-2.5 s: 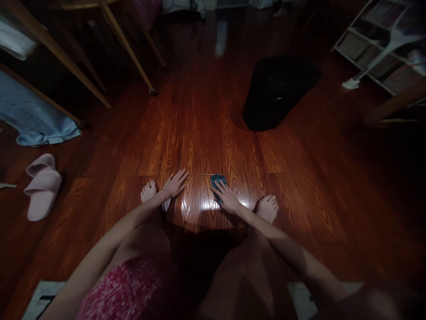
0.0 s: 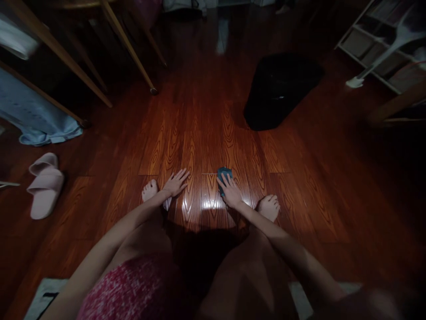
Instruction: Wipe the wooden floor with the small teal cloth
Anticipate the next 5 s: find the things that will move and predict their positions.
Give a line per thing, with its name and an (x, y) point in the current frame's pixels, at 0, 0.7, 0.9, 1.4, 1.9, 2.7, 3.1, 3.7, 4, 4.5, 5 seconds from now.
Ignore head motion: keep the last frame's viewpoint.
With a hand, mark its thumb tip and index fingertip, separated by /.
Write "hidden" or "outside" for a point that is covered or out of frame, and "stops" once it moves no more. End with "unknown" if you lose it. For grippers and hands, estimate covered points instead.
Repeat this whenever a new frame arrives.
small teal cloth: (225, 180) (217, 186) (224, 180) (226, 179) (223, 182) (222, 183) (227, 181) (215, 188) (224, 182) stops
right hand: (222, 195)/(215, 180) (218, 199)/(210, 187) (220, 193)/(215, 181) (221, 192)/(216, 180) (218, 195)/(213, 184) (217, 198)/(211, 184) (219, 194)/(216, 179) (215, 202)/(208, 189) (219, 195)/(214, 183) stops

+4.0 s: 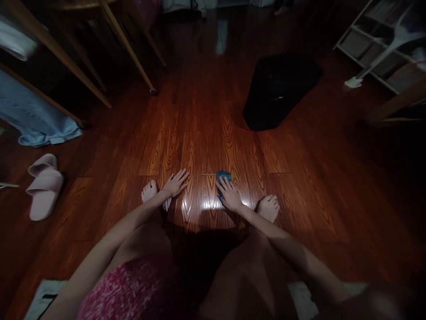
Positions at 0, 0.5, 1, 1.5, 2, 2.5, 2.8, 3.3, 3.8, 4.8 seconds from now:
small teal cloth: (224, 182) (223, 184) (221, 184) (224, 184) (223, 185) (211, 190) (221, 175) (218, 177) (207, 186) (199, 204)
right hand: (219, 195)/(214, 183) (219, 196)/(214, 184) (219, 197)/(212, 185) (221, 197)/(216, 184) (216, 198)/(211, 183) (211, 206)/(203, 191) (213, 186)/(212, 172) (215, 194)/(208, 178) (211, 201)/(199, 192) (211, 215)/(194, 209)

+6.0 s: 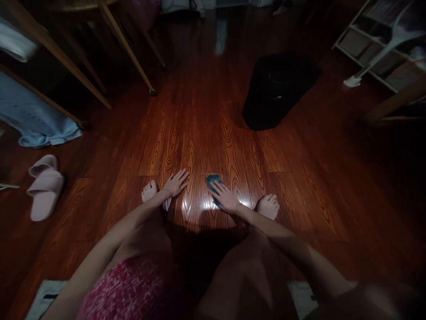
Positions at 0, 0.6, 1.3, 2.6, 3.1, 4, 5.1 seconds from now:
small teal cloth: (215, 187) (208, 192) (201, 196) (206, 190) (214, 187) (216, 191) (215, 191)
right hand: (216, 203)/(208, 189) (215, 209)/(202, 195) (203, 212)/(192, 198) (203, 204)/(198, 190) (210, 204)/(206, 185) (210, 208)/(208, 188) (211, 209)/(207, 188)

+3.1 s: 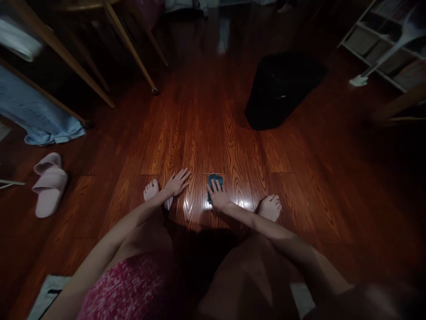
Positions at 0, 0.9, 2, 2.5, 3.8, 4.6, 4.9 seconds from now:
small teal cloth: (215, 187) (217, 191) (216, 191) (214, 190) (226, 180) (218, 188) (225, 186)
right hand: (210, 204)/(207, 185) (211, 207)/(208, 188) (212, 209)/(208, 188) (210, 206)/(206, 187) (216, 192)/(218, 176) (212, 202)/(211, 184) (218, 198)/(218, 183)

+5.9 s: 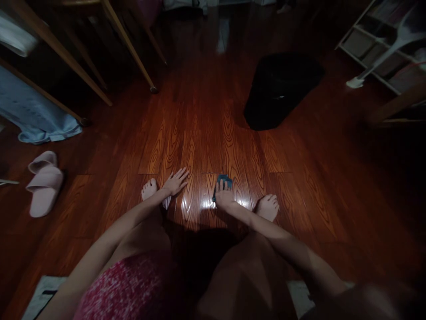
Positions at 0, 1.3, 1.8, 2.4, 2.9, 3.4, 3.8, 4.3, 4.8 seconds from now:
right hand: (215, 199)/(216, 183) (216, 195)/(217, 178) (213, 194)/(213, 180) (218, 191)/(218, 176) (215, 191)/(216, 177) (217, 192)/(219, 176) (217, 191)/(217, 175) (215, 195)/(214, 179) (215, 196)/(213, 181)

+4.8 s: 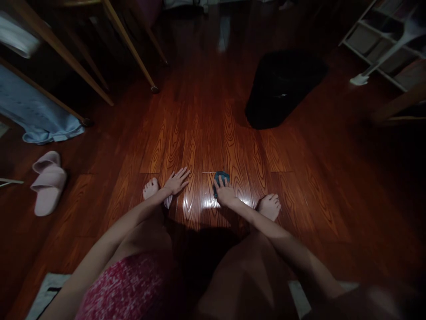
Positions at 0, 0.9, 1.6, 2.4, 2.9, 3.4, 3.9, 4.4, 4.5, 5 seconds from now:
small teal cloth: (222, 183) (223, 188) (221, 189) (231, 178) (228, 179) (221, 183) (214, 184) (220, 181) (214, 183) (221, 177)
right hand: (216, 196)/(214, 180) (217, 204)/(216, 187) (214, 202)/(214, 186) (223, 188)/(226, 175) (220, 190)/(223, 176) (215, 194)/(215, 181) (214, 198)/(209, 182) (214, 193)/(214, 178) (209, 196)/(208, 181) (212, 189)/(214, 172)

